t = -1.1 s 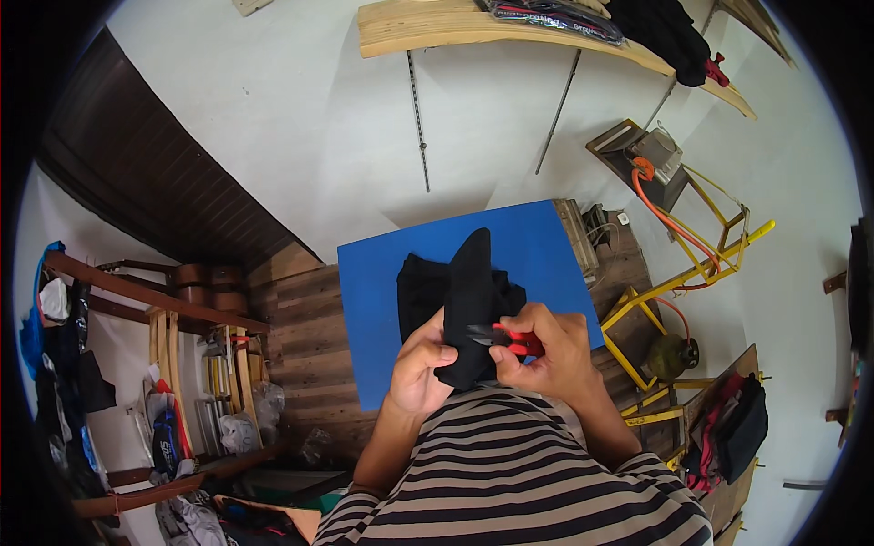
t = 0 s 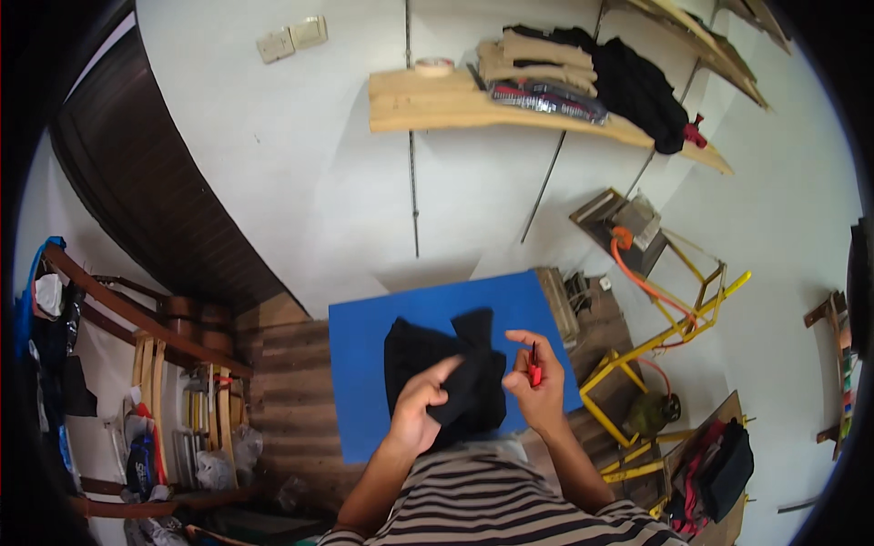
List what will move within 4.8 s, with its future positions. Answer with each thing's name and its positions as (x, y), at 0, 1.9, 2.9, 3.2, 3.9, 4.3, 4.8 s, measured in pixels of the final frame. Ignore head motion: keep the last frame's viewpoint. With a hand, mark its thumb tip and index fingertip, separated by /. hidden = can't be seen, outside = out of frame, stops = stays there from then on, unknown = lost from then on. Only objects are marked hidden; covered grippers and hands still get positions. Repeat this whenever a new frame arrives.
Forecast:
black garment: (444, 371) (548, 346) (564, 418) (563, 419) (544, 416) (531, 418) (535, 424)
red thread snips: (534, 369) (539, 424) (602, 388) (604, 382) (591, 386) (583, 389) (580, 400)
left hand: (443, 395)/(470, 357) (521, 294)/(529, 293) (578, 371)/(570, 354) (598, 382)/(583, 348) (582, 380)/(579, 351) (549, 371)/(546, 340) (553, 359)/(556, 346)
right hand: (498, 383)/(510, 343) (530, 437)/(527, 401) (590, 394)/(608, 378) (589, 389)/(608, 372) (578, 392)/(598, 373) (569, 397)/(587, 376) (568, 408)/(582, 386)

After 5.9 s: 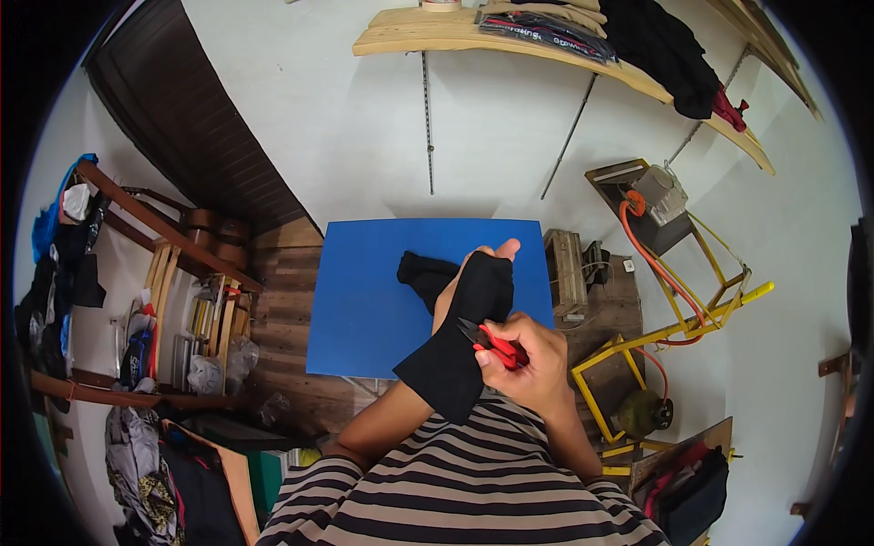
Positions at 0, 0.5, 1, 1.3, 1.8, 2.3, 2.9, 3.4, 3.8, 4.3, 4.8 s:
black garment: (455, 341) (462, 330) (469, 321) (469, 317) (469, 314) (470, 304) (475, 298) (458, 302) (455, 296) (527, 315) (557, 308)
red thread snips: (496, 344) (498, 351) (500, 356) (499, 354) (502, 335) (499, 328) (495, 336) (561, 320) (586, 284) (665, 304) (750, 264)
left hand: (482, 263)/(493, 253) (476, 257)/(488, 250) (468, 248)/(481, 250) (458, 241)/(470, 243) (459, 227)/(464, 227) (457, 222)/(468, 222) (457, 221)/(462, 223) (497, 220)/(495, 219) (562, 276)/(561, 260) (488, 301)/(496, 282) (374, 262)/(379, 252)
right hand: (478, 351)/(493, 330) (480, 356)/(494, 334) (482, 363)/(496, 340) (484, 361)/(496, 338) (491, 341)/(503, 320) (491, 332)/(504, 314) (490, 338)/(499, 323) (518, 320)/(551, 282) (563, 283)/(565, 280) (638, 300)/(642, 285) (739, 258)/(727, 250)

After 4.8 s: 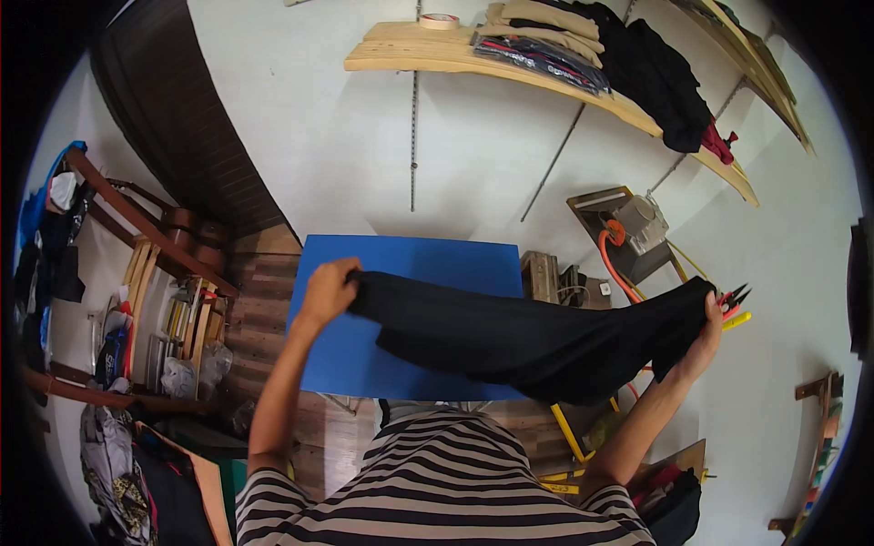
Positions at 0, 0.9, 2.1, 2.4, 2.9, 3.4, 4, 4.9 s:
black garment: (530, 341) (417, 319) (450, 308) (457, 308) (472, 329) (495, 332) (512, 331) (508, 309)
red thread snips: (727, 302) (533, 320) (457, 318) (463, 323) (554, 331) (643, 291) (647, 280) (682, 266)
left hand: (350, 282)/(356, 273) (358, 281)/(345, 283) (414, 332)/(409, 327) (437, 335)/(434, 331) (450, 378)/(444, 366) (404, 347)/(406, 339) (478, 371)/(472, 348) (314, 345)/(298, 353)
right hand: (716, 297)/(704, 288) (523, 321)/(529, 314) (430, 330)/(423, 323) (440, 339)/(434, 330) (519, 340)/(523, 330) (613, 289)/(613, 277) (616, 284)/(609, 270) (668, 247)/(665, 242)

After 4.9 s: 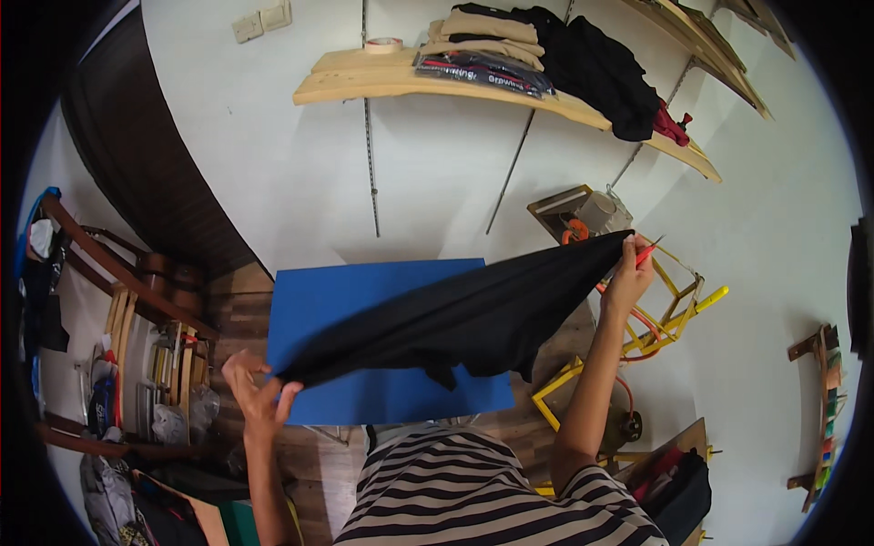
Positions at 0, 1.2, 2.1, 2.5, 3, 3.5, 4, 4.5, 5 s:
black garment: (471, 321) (450, 338) (420, 363) (417, 363) (416, 365) (418, 368) (429, 352) (431, 348) (433, 344)
red thread snips: (646, 253) (481, 270) (450, 357) (443, 359) (441, 363) (439, 371) (446, 377) stops
left hand: (290, 377)/(276, 386) (430, 318)/(447, 326) (391, 338)/(417, 331) (390, 355)/(415, 339) (390, 367)/(416, 344) (391, 364)/(420, 337) (400, 366)/(424, 314) (407, 357)/(419, 308) (413, 342)/(413, 295)
right hand: (629, 236)/(626, 232) (446, 286)/(444, 263) (428, 371)/(447, 345) (421, 365)/(445, 359) (419, 370)/(443, 366) (419, 375)/(443, 380) (426, 383)/(452, 389) stops

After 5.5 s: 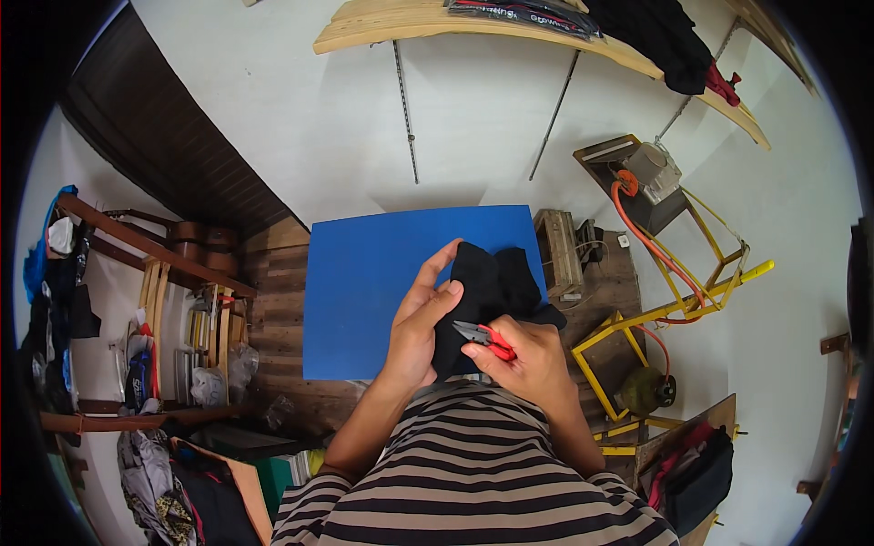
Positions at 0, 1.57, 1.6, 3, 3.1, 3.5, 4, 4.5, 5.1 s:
black garment: (485, 298) (513, 279) (513, 279) (475, 313) (473, 315) (468, 323) (468, 325) (458, 304) (404, 285)
red thread snips: (488, 340) (578, 217) (579, 217) (487, 331) (488, 331) (473, 349) (476, 361) (468, 337) (407, 298)
left hand: (459, 281)/(459, 242) (474, 318)/(482, 310) (473, 314)/(481, 307) (432, 379)/(464, 325) (431, 382)/(463, 327) (427, 388)/(459, 335) (433, 384)/(461, 325) (426, 354)/(456, 298) unknown
right hand: (465, 352)/(497, 343) (590, 190)/(563, 222) (595, 189)/(567, 221) (472, 338)/(500, 339) (469, 339)/(495, 340) (456, 357)/(482, 358) (459, 366)/(485, 367) (450, 346)/(476, 345) (391, 310)/(422, 309)

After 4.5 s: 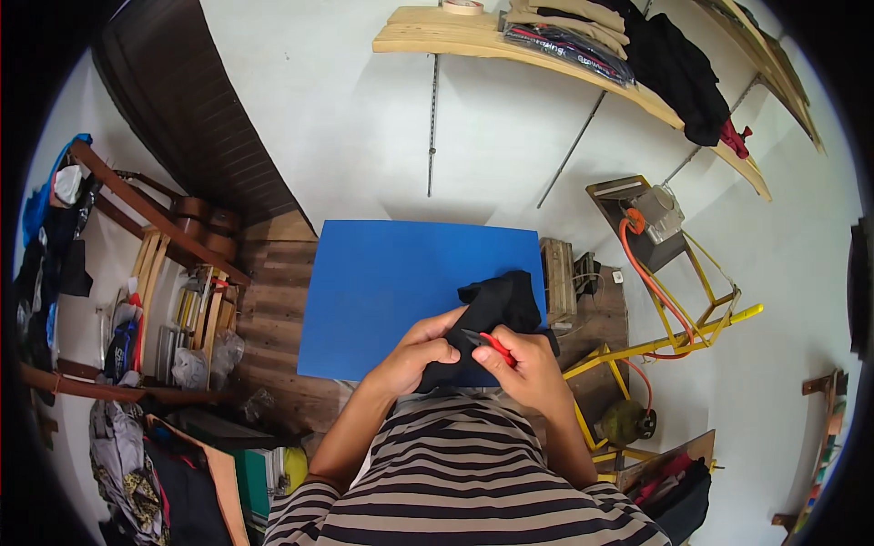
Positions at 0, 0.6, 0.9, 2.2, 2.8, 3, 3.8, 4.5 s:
black garment: (485, 314) (435, 289) (411, 277) (429, 283) (446, 289) (444, 291) (441, 301) (437, 287)
red thread snips: (492, 345) (437, 302) (420, 301) (431, 304) (480, 275) (470, 276) (476, 263) (451, 294)
right hand: (475, 352)/(497, 354) (421, 312)/(450, 315) (404, 309)/(436, 315) (413, 313)/(442, 308) (455, 282)/(466, 297) (437, 284)/(458, 294) (450, 264)/(468, 272) (439, 295)/(464, 305)

